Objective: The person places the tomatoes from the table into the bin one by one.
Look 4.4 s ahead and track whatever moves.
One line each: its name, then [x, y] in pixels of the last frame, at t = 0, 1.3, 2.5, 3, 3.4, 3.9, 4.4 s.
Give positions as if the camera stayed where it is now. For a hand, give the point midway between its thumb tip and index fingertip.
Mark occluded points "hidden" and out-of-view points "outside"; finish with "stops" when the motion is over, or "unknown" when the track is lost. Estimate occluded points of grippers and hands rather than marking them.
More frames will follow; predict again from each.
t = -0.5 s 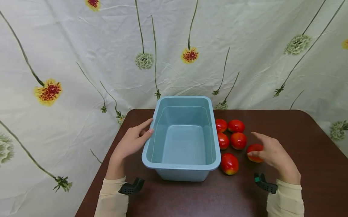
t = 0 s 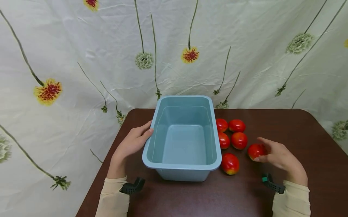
red and yellow tomato: [257, 153] [255, 150] [253, 144] [247, 138] [236, 138] [224, 149] [223, 151]
right hand: [248, 149] [248, 147] [247, 141] [241, 136] [234, 133] [214, 144] [211, 150]

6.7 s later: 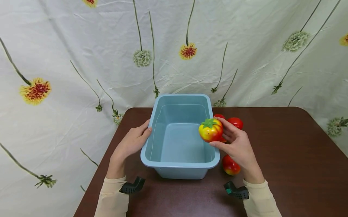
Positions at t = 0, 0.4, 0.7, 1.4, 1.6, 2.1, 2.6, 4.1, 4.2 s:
red and yellow tomato: [210, 130] [205, 132] [204, 133] [173, 127] stops
right hand: [207, 129] [201, 130] [199, 131] [203, 131] [209, 127] [228, 119] [235, 121] [234, 134] [234, 134]

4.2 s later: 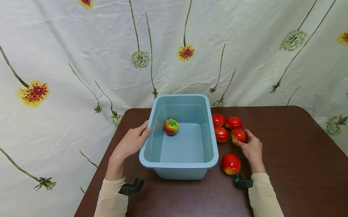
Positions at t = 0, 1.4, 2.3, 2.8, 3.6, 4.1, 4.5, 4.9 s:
red and yellow tomato: [238, 136] [237, 135] [237, 126] [236, 123] [233, 121] [225, 122] [218, 124] [200, 129]
right hand: [233, 134] [232, 134] [232, 126] [231, 122] [227, 120] [218, 122] [212, 124] [212, 124]

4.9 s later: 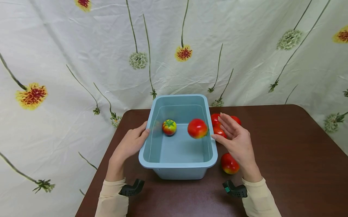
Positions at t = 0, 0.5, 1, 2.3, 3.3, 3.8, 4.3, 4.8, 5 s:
red and yellow tomato: [197, 128] [173, 144] stops
red and yellow tomato: [229, 164] [229, 164] [229, 164] [230, 163] [229, 162] [230, 152] [230, 142] [227, 129] [225, 129]
right hand: [210, 123] [214, 122] [217, 121] [222, 154] [223, 157] [226, 148] [226, 139] [225, 126] [223, 126]

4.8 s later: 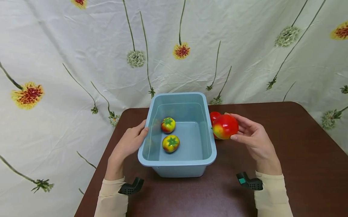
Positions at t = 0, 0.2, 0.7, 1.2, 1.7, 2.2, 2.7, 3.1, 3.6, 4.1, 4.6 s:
red and yellow tomato: [225, 127] [224, 127] [214, 131] [203, 137] [168, 156] stops
right hand: [223, 124] [222, 124] [212, 128] [202, 132] [204, 132] [209, 125] [212, 123] [213, 125] [215, 127] stops

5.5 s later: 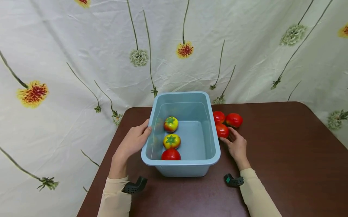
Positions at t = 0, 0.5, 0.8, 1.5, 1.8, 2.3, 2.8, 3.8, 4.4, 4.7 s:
red and yellow tomato: [222, 131] [222, 131] [224, 128] [226, 118] [226, 115] [242, 101] [222, 106] [209, 112] [194, 155] [194, 155]
right hand: [217, 132] [218, 131] [220, 129] [224, 119] [225, 116] [240, 105] [223, 109] [209, 112] [214, 113] [218, 111]

